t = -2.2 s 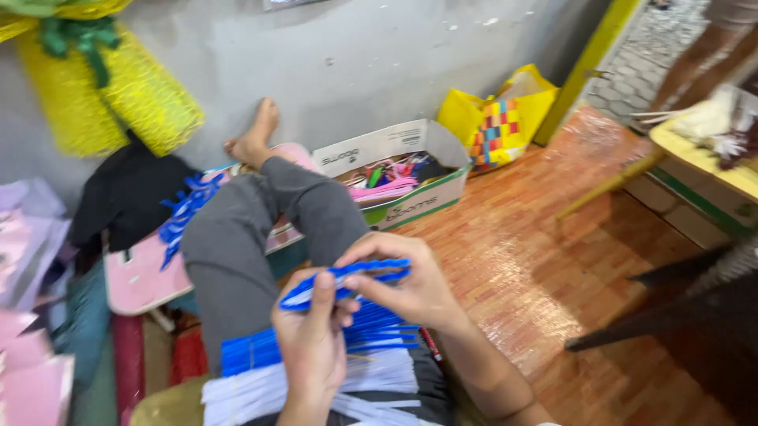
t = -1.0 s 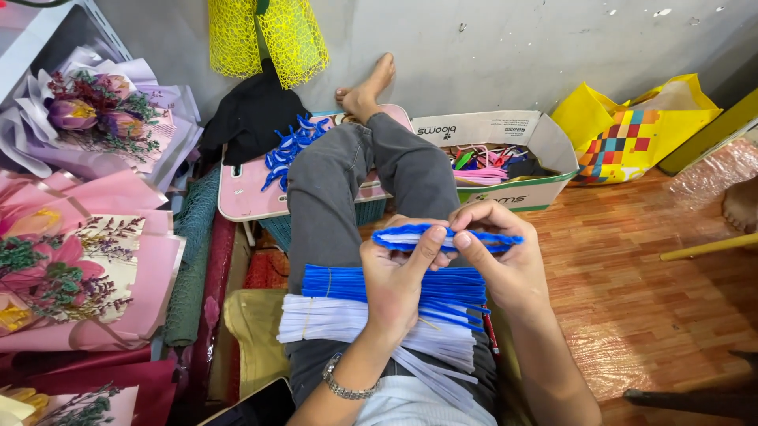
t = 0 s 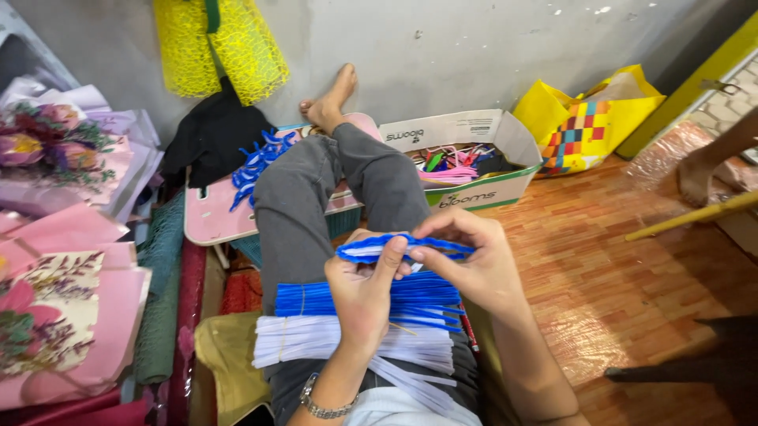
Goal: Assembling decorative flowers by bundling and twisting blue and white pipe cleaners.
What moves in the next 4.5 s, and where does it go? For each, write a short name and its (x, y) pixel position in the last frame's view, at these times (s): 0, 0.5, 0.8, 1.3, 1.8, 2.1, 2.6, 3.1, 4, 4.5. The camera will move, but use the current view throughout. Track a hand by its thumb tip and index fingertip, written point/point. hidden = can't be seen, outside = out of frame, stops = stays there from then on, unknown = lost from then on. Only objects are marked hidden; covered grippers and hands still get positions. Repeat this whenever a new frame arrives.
blue and white pipe cleaner petal: (397, 248) (406, 245) (409, 244) (408, 246) (413, 244) (413, 248) (409, 243) (404, 242) stops
right hand: (407, 253)/(413, 235) (431, 238)/(432, 232) (435, 232)/(434, 227) (436, 236)/(437, 238) (440, 234)/(439, 234) (439, 237)/(438, 242) (425, 259)/(428, 239) (412, 257)/(413, 222) (409, 252)/(410, 246) (418, 234)/(413, 227)

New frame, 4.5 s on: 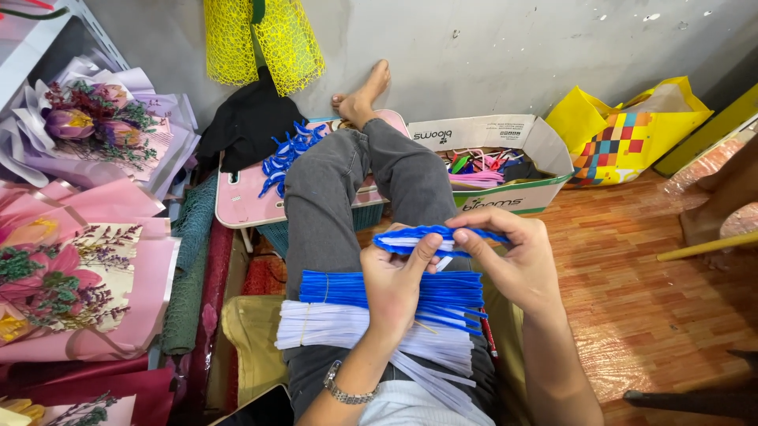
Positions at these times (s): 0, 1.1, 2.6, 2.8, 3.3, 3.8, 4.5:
left hand: (442, 233)/(433, 242) (448, 235)/(443, 237) (433, 230)/(427, 228) (438, 231)/(430, 227) (446, 238)/(432, 231) (440, 234)/(429, 231) (448, 238)/(442, 229)
right hand: (455, 232)/(450, 226) (455, 245)/(452, 243) (440, 242)/(441, 225) (442, 245)/(442, 226) (449, 233)/(446, 235) (442, 234)/(445, 227) (440, 245)/(446, 235)

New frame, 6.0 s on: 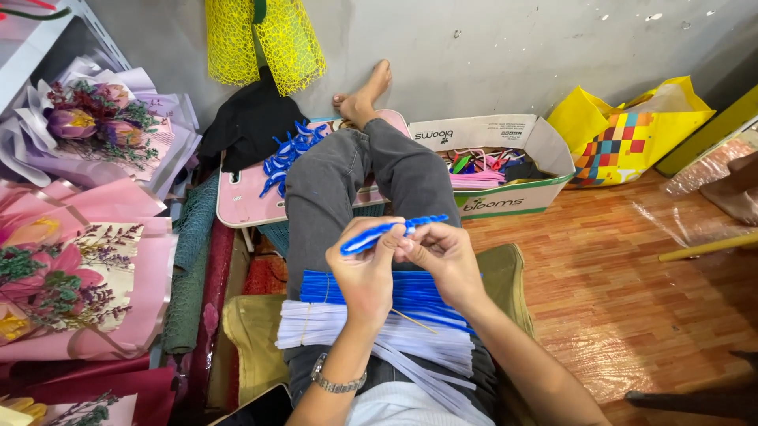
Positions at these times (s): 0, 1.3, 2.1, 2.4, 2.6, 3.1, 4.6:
blue and white pipe cleaner petal: (385, 233) (379, 226) (375, 237) (387, 252) (396, 254) (416, 254) (531, 254)
left hand: (403, 222)/(398, 220) (382, 214)/(381, 218) (400, 225)/(391, 231) (422, 234)/(413, 248) (427, 240)/(422, 251) (443, 252)/(434, 254) (521, 265)/(515, 282)
right hand: (395, 240)/(402, 245) (385, 237)/(390, 242) (403, 241)/(406, 243) (408, 244)/(424, 234) (415, 250)/(435, 239) (425, 258)/(429, 236) (530, 248)/(545, 252)

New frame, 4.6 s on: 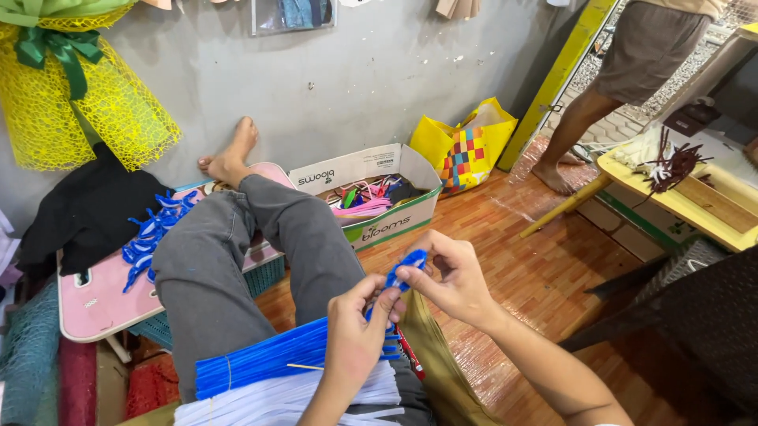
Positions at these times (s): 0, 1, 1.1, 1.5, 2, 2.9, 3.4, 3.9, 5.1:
blue and white pipe cleaner petal: (403, 275) (397, 289) (399, 286) (383, 282) (351, 275) (362, 274) (340, 273) (343, 289) (348, 278)
left hand: (399, 286)/(399, 302) (395, 286)/(399, 303) (396, 287)/(396, 309) (378, 280)/(388, 295) (347, 281)/(354, 296) (355, 289)/(358, 299) (341, 280)/(352, 291) (333, 284)/(343, 285) (337, 287)/(351, 287)
right hand: (399, 270)/(412, 269) (393, 287)/(376, 276) (402, 286)/(376, 269) (395, 281)/(370, 264) (355, 260)/(328, 250) (374, 250)/(361, 277) (338, 282)/(312, 265) (320, 285)/(308, 271) (352, 276)/(321, 274)

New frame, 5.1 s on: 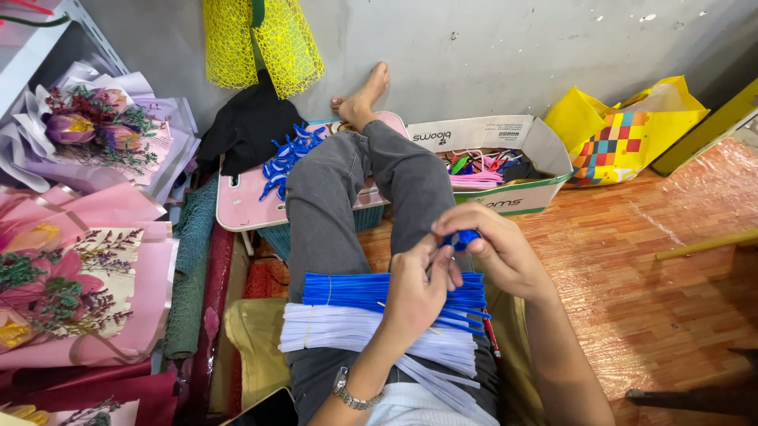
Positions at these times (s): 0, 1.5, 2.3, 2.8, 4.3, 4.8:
blue and white pipe cleaner petal: (459, 240) (445, 249) (403, 240) (295, 139) hidden hidden
left hand: (448, 245)/(461, 250) (438, 251)/(437, 252) (398, 252)/(385, 247) (299, 226)/(290, 198) (377, 314)/(371, 276) (377, 311)/(368, 277)
right hand: (473, 238)/(438, 228) (428, 239)/(418, 234) (401, 230)/(391, 231) (328, 168)/(334, 124) (394, 287)/(399, 284) (404, 279)/(403, 278)

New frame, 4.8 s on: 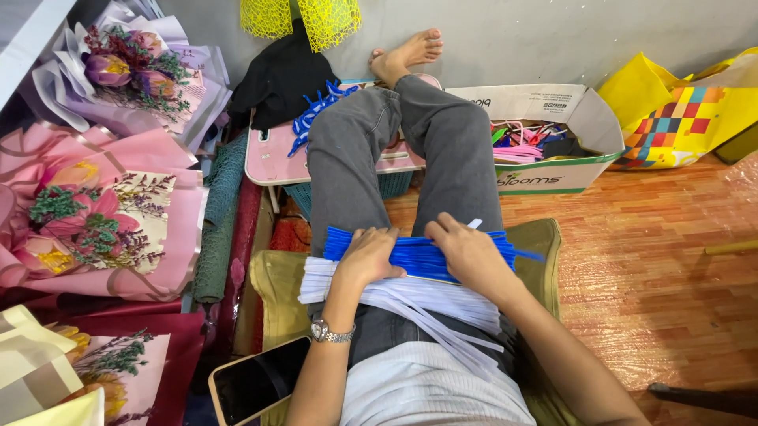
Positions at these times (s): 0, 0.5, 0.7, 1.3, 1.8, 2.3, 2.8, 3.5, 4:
blue pipe cleaner: (512, 251) (496, 281) (491, 279) (507, 178) (443, 238) (420, 237) (417, 243) (351, 231) (428, 302)
white pipe cleaner: hidden hidden hidden (472, 183) (415, 237) (434, 268) (427, 258) (351, 236) (432, 302)
left hand: (402, 275)/(395, 240) (403, 294)/(400, 237) (404, 293)/(399, 239) (336, 187)/(350, 176) (362, 192)/(389, 173) (391, 201)/(420, 191) (372, 198)/(403, 197) (271, 186)/(285, 183) (422, 228)/(438, 222)
right hand: (434, 244)/(433, 242) (423, 295)/(428, 287) (424, 295)/(425, 286) (520, 211)/(521, 226) (443, 245)/(449, 265) (424, 244)/(419, 268) (420, 248)/(425, 276) (436, 254)/(417, 241) (472, 258)/(471, 252)

